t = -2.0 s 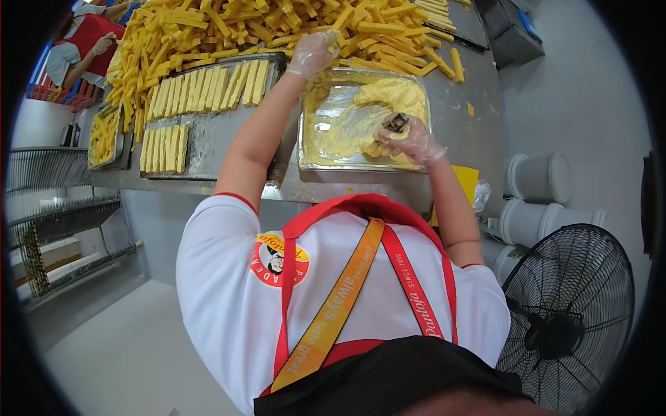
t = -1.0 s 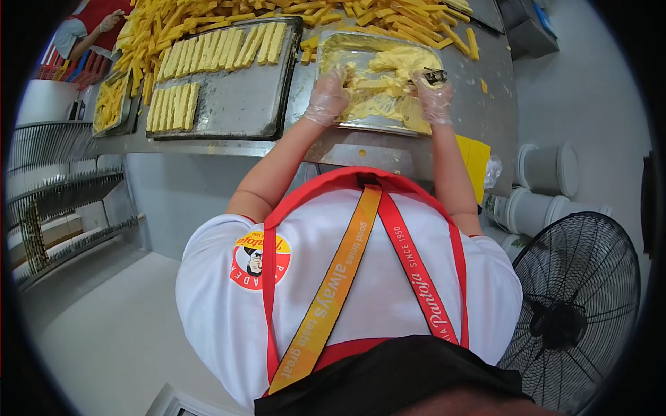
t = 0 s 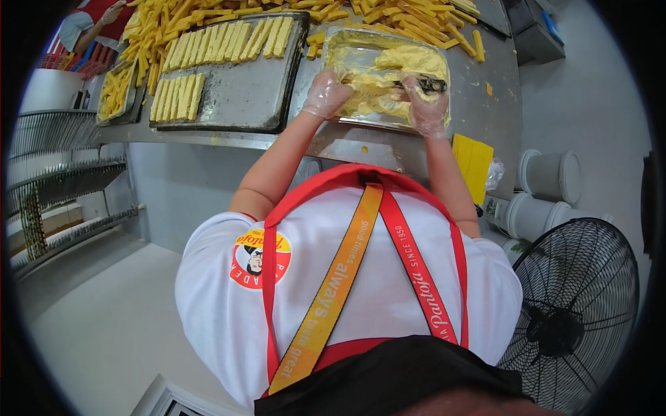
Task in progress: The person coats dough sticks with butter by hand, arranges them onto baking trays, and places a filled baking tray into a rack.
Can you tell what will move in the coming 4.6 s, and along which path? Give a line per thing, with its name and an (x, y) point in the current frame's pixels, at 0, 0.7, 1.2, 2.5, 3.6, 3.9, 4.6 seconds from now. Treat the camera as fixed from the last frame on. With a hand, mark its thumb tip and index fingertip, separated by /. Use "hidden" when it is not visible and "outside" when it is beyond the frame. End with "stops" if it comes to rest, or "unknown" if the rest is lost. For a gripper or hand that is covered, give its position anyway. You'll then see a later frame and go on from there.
dark-handled butter spatula: (427, 84) (421, 68) (405, 50) (451, 100) (434, 74) (441, 76) (431, 76)
yellow dough stick: (369, 81) (355, 78) (203, 94) stops
yellow dough stick: hidden hidden hidden outside (376, 78) (376, 80) (364, 85)
left hand: (347, 88)/(347, 79) (331, 85)/(335, 80) (199, 116)/(192, 115) (370, 0)/outside (357, 81)/(358, 59) (358, 84)/(357, 63) (343, 88)/(338, 83)
right hand: (407, 81)/(413, 77) (399, 65)/(402, 61) (389, 49)/(399, 50) (436, 104)/(441, 96) (412, 72)/(417, 67) (419, 72)/(424, 70) (411, 78)/(418, 76)

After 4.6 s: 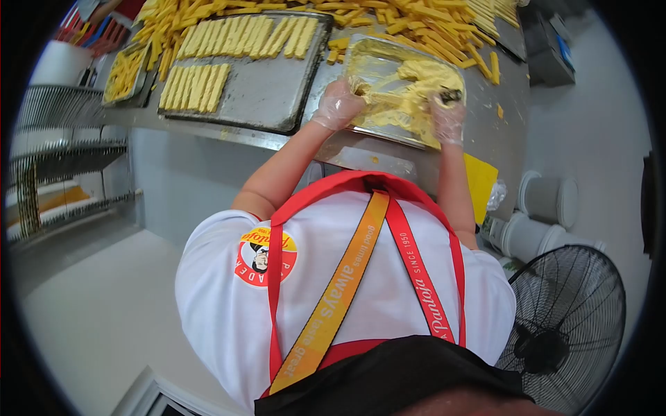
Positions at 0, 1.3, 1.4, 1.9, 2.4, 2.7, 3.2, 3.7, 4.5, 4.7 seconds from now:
dark-handled butter spatula: (448, 96) (452, 85) (432, 91) (456, 91) (452, 97) (451, 93) (453, 87) (458, 91) (440, 89) (422, 87)
yellow dough stick: (383, 98) (227, 87) stops
yellow dough stick: hidden hidden hidden (400, 17) (390, 88) (390, 93) (396, 90) (392, 92) (250, 77) (239, 86)
left hand: (363, 98)/(358, 93) (393, 39)/(393, 32) (395, 37)/(392, 34) (394, 21)/(394, 17) (373, 84)/(377, 65) (377, 89)/(379, 67) (376, 92)/(376, 69) (376, 95)/(378, 87) (246, 96)/(243, 95) (232, 110)/(227, 109)
right hand: (429, 95)/(436, 94) (440, 83)/(447, 82) (423, 91)/(429, 85) (436, 94)/(441, 92) (442, 95)/(449, 88) (434, 86)/(439, 83) (436, 85)/(442, 82) (437, 84)/(444, 79) (421, 93)/(427, 93) (403, 92)/(412, 89)

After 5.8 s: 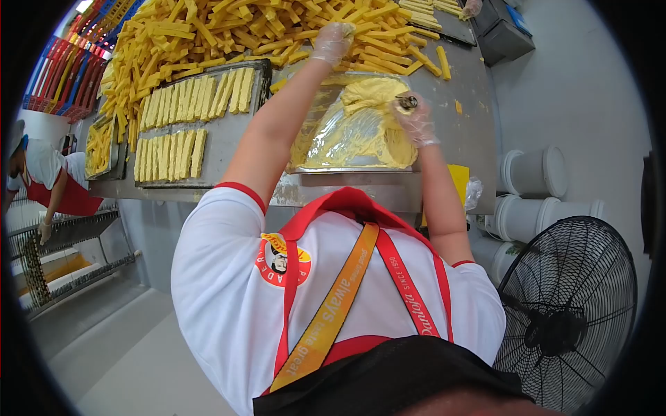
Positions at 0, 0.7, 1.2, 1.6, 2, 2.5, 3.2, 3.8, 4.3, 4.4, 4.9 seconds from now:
dark-handled butter spatula: (407, 103) (395, 103) (399, 103) (394, 112) (397, 100) (380, 110) (405, 89) (370, 117) (411, 104) (401, 101) (388, 108)
yellow dough stick: (356, 26) (337, 120) (341, 123) (341, 126) (338, 129) (284, 128) (237, 142) (207, 153) stops
yellow dough stick: hidden hidden hidden hidden hidden hidden hidden (346, 44) (337, 105) (337, 121) (336, 123)
left hand: (349, 41)/(351, 32) (320, 128)/(318, 117) (320, 130)/(319, 112) (315, 136)/(314, 126) (314, 144)/(326, 129) (268, 151)/(267, 151) (228, 138)/(207, 130) (350, 50)/(344, 42) (321, 108)/(315, 97) (321, 126)/(317, 111) (313, 133)/(313, 117)
right hand: (390, 104)/(399, 99) (378, 102)/(381, 96) (377, 108)/(384, 102) (373, 114)/(380, 110) (372, 106)/(380, 100) (359, 118)/(365, 116) (382, 92)/(390, 93) (363, 122)/(367, 115) (395, 115)/(402, 109) (389, 108)/(397, 100) (365, 111)/(368, 107)

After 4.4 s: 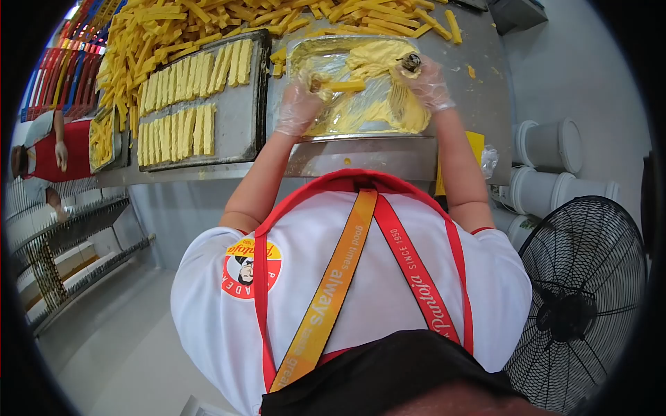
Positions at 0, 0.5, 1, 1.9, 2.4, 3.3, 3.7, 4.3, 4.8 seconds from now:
dark-handled butter spatula: (410, 63) (396, 70) (395, 80) (419, 60) (394, 78) (406, 68) (400, 71) (405, 71) (374, 91)
yellow dough stick: (342, 86) (342, 89) (339, 94) (259, 113) (216, 128) stops
yellow dough stick: hidden hidden hidden hidden hidden (346, 84) (345, 89) (309, 92) (225, 121)
left hand: (325, 92)/(319, 77) (318, 100)/(317, 84) (320, 106)/(315, 95) (226, 117)/(208, 116) (374, 7)/outside (330, 89)/(330, 69) (324, 93)/(325, 72) (292, 112)/(284, 106) (226, 146)/(217, 141)
right hand: (397, 70)/(405, 62) (371, 73)/(374, 70) (372, 82)/(377, 78) (393, 63)/(399, 61) (380, 81)/(384, 71) (386, 70)/(388, 62) (380, 71)/(382, 66) (384, 72)/(390, 69) (353, 99)/(359, 90)

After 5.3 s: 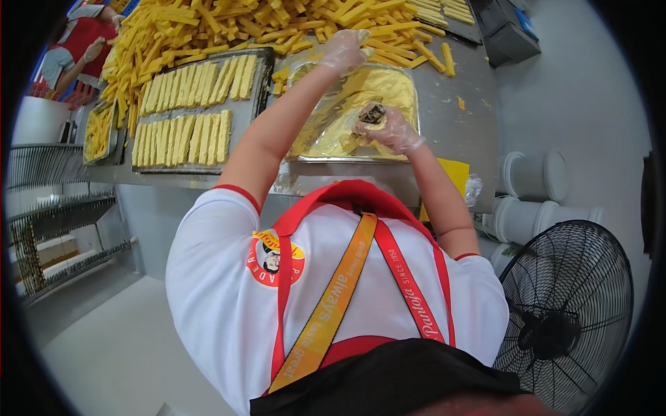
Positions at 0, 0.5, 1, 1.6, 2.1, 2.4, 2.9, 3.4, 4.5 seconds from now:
dark-handled butter spatula: (373, 114) (407, 95) (401, 90) (392, 95) (397, 98) (392, 103) (377, 107) (382, 116) (410, 112)
yellow dough stick: hidden (374, 31) (348, 104) (342, 107) (342, 113) (335, 119) (233, 132) stops
left hand: (369, 49)/(367, 38) (367, 44)/(368, 38) (334, 116)/(330, 102) (321, 116)/(323, 93) (321, 120)/(313, 113) (312, 125)/(308, 118) (227, 161)/(222, 157) (314, 73)/(319, 58) (373, 45)/(372, 41)
right hand: (364, 121)/(365, 117) (390, 99)/(395, 94) (387, 95)/(392, 88) (370, 96)/(373, 92) (377, 100)/(381, 97) (369, 104)/(374, 103) (358, 111)/(367, 109) (367, 121)/(376, 112) (397, 116)/(401, 106)

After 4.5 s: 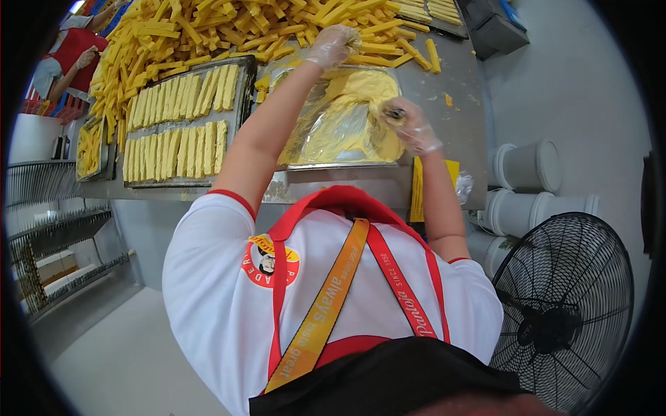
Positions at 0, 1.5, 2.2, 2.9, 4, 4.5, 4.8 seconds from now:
dark-handled butter spatula: (393, 113) (375, 99) (377, 108) (309, 151) hidden hidden hidden
metal baking tray: (187, 123) (187, 123) (187, 123) (187, 123) (181, 138) (122, 168) (80, 223)
yellow dough stick: (359, 44) (320, 120) (228, 141) (219, 149) stops
left hand: (354, 47)/(353, 42) (302, 128)/(296, 119) (228, 169)/(225, 164) (187, 197)/(174, 204) (112, 183)/(121, 177) (88, 247)/(90, 237) (76, 290)/(76, 283)
right hand: (381, 119)/(384, 108) (357, 105)/(360, 98) (356, 110)/(362, 107) (308, 147)/(299, 141) (242, 122)/(243, 120) (173, 110)/(174, 110) (93, 164)/(95, 161)

